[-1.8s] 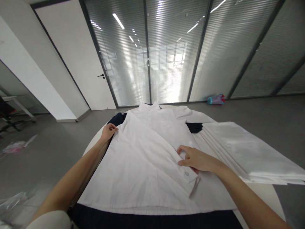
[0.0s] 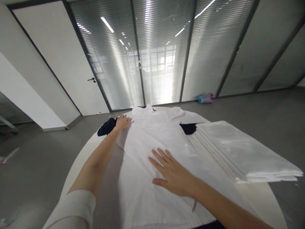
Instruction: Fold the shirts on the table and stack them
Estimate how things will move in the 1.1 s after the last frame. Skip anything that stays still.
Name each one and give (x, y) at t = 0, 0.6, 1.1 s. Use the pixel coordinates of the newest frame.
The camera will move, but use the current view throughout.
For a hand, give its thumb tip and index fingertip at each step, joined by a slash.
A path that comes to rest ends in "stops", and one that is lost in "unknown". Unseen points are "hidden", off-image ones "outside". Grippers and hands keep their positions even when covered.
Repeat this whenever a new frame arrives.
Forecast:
left hand: (131, 120)/(127, 116) (135, 125)/(134, 121) (138, 134)/(136, 126)

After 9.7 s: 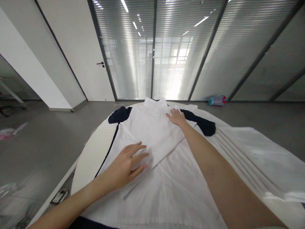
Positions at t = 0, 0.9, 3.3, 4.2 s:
right hand: (166, 114)/(171, 110) (167, 115)/(171, 111) (166, 112)/(172, 100) (166, 113)/(166, 112)

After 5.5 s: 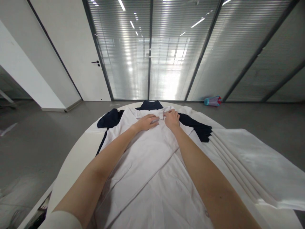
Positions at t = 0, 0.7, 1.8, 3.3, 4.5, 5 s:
white long-sleeved shirt: (149, 160) (149, 160) (149, 160) (149, 160) (147, 164) (146, 166)
left hand: (158, 123)/(159, 119) (137, 111)/(140, 111) (146, 113)/(148, 108) (148, 116)/(149, 110) outside (240, 225)/(251, 225)
right hand: (167, 117)/(164, 116) (159, 115)/(156, 113) (150, 115)/(151, 110) (153, 120)/(151, 119) (188, 128)/(189, 129) (189, 126)/(189, 126)

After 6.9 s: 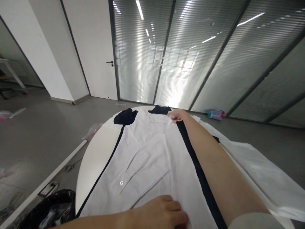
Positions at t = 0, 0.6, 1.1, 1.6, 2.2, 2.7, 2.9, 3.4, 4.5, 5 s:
white long-sleeved shirt: (150, 160) (149, 161) (149, 160) (149, 160) (149, 161) (149, 161) (149, 161) (149, 160) (152, 163) (160, 168)
left hand: outside outside/(178, 228) outside outside outside outside outside outside (131, 119)/(132, 118) (144, 116)/(144, 115)

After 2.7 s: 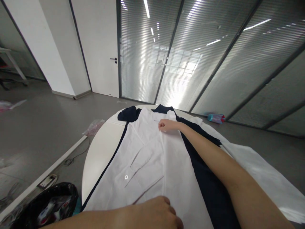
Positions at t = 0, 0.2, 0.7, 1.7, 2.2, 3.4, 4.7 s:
white long-sleeved shirt: (152, 158) (152, 158) (152, 157) (156, 161) (164, 165) (170, 164) (170, 162)
left hand: outside outside outside (135, 117)/(137, 115) (148, 114)/(148, 114) (167, 117)/(164, 117) (186, 142)/(187, 137)
right hand: (162, 129)/(160, 130) (163, 116)/(163, 112) (160, 116)/(160, 112) (97, 205)/(100, 205) (154, 228)/outside outside (169, 228)/(161, 182)

